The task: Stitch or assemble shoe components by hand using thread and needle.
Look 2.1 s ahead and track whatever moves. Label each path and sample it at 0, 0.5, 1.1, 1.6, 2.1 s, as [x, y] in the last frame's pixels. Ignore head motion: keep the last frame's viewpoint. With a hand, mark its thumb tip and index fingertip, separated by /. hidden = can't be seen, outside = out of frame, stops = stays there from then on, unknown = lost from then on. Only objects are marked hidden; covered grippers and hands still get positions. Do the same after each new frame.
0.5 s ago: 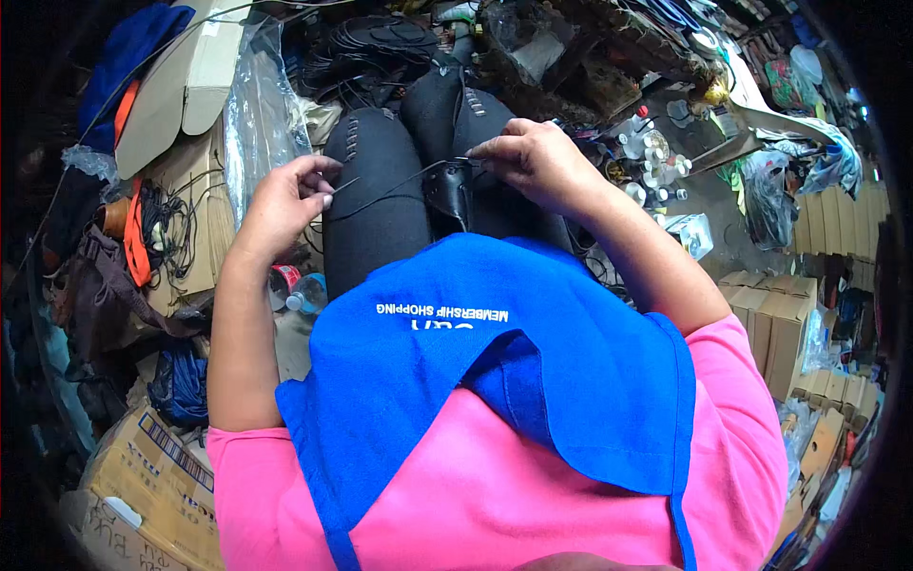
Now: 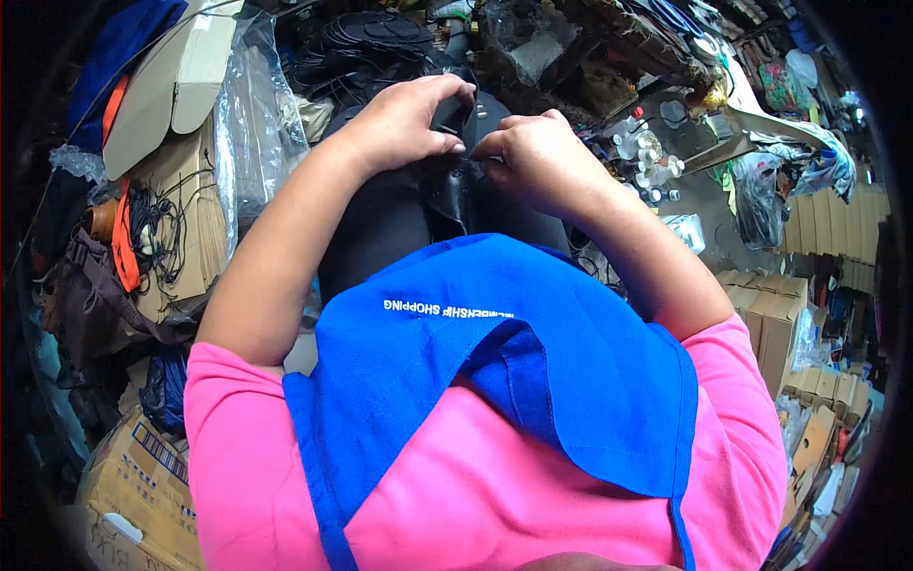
left hand: [451, 142]/[467, 95] [444, 147]/[467, 118] [450, 149]/[467, 138] [443, 142]/[474, 142] [456, 142]/[477, 138]

